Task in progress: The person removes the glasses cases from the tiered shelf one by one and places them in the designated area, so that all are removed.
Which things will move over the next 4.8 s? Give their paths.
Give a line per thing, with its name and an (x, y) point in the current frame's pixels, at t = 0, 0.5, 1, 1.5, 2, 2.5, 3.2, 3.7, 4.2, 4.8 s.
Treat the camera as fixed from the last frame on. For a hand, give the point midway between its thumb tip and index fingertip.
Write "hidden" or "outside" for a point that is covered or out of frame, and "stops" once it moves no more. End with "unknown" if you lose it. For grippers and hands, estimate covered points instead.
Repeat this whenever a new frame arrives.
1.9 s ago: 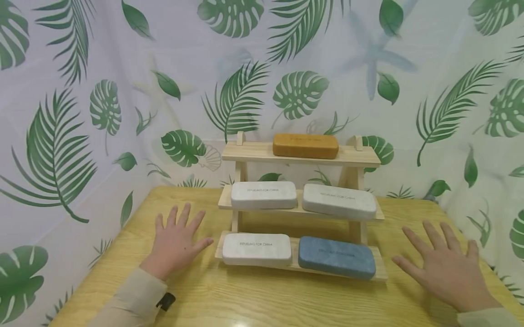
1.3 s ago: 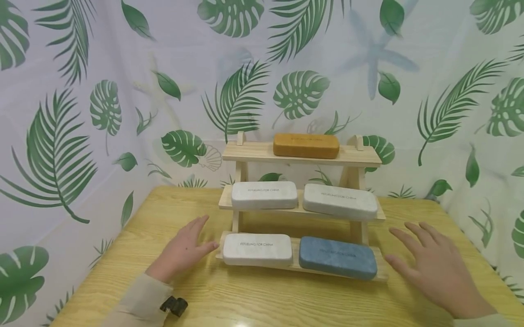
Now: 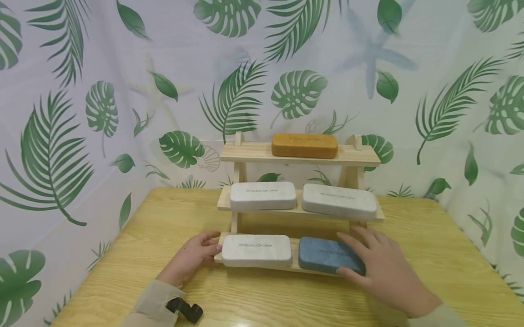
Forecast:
blue glasses case: (336, 257) (336, 257) (335, 257) (335, 257) (335, 258) (337, 261) (365, 252) (388, 247) (409, 241) (402, 224)
right hand: (338, 243) (326, 244) (322, 245) (321, 247) (322, 248) (324, 251) (349, 242) (372, 239) (394, 234) (387, 218)

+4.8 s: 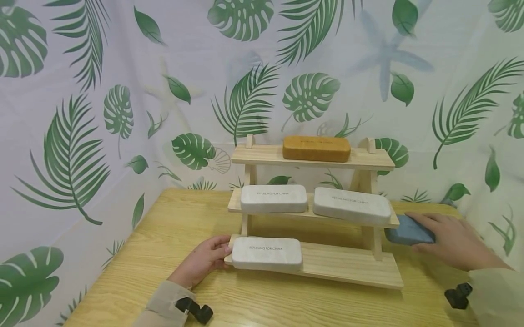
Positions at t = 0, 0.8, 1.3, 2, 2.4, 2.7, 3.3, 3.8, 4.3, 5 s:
blue glasses case: (418, 231) (412, 224) (412, 226) (407, 226) (407, 226) (408, 227) (414, 229) stops
right hand: (402, 223) (400, 217) (400, 219) (398, 221) (399, 221) (402, 221) (400, 220) (403, 210) (401, 209) (392, 214)

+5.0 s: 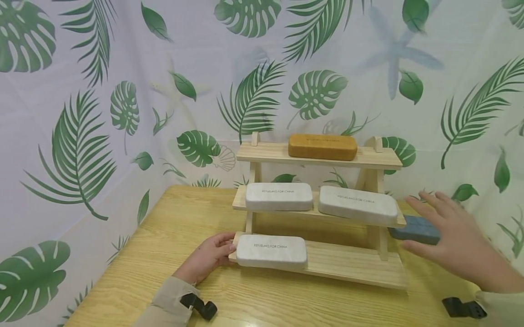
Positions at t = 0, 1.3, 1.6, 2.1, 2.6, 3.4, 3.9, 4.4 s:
right hand: (399, 214) (340, 243) (322, 246) (303, 249) (288, 249) (272, 245) stops

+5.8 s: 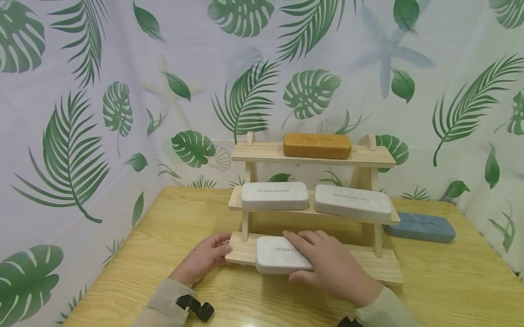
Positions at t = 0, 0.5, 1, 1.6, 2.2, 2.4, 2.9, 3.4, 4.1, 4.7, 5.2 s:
white glasses case: (292, 255) (314, 250) (340, 253) (384, 257) (429, 245) (428, 243) (420, 242) (419, 239) (414, 234) (413, 234) (404, 237)
right hand: (291, 246) (310, 243) (333, 245) (374, 246) (418, 237) (418, 236) (410, 236) (407, 233) (405, 229) (406, 229) (402, 218)

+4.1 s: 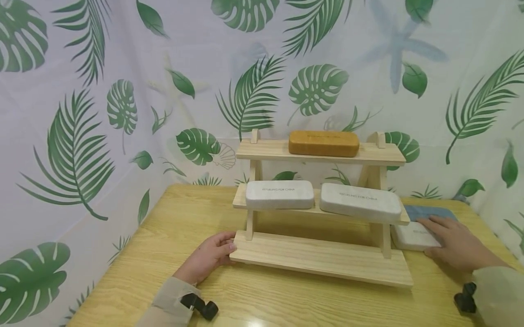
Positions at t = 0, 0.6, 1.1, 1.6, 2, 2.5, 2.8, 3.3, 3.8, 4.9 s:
white glasses case: (425, 236) (424, 236) (455, 238) stops
white glasses case: (360, 202) (360, 202) (360, 202) (360, 202) (360, 202) (360, 202) (360, 202) (359, 201) (353, 203) (367, 220)
right hand: (414, 229) (416, 229) (412, 218) (402, 208) (387, 203) (368, 199) (359, 197) (348, 195) (342, 197) (354, 214)

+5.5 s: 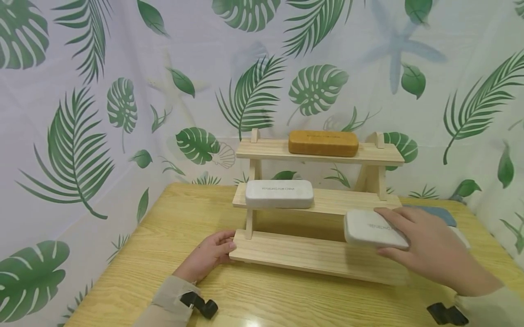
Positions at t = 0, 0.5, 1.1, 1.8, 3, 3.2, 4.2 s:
white glasses case: (386, 230) (410, 241) (441, 246) (440, 258) (430, 246) (429, 245) (426, 242)
right hand: (373, 225) (397, 234) (427, 240) (427, 251) (417, 241) (416, 239) (412, 236)

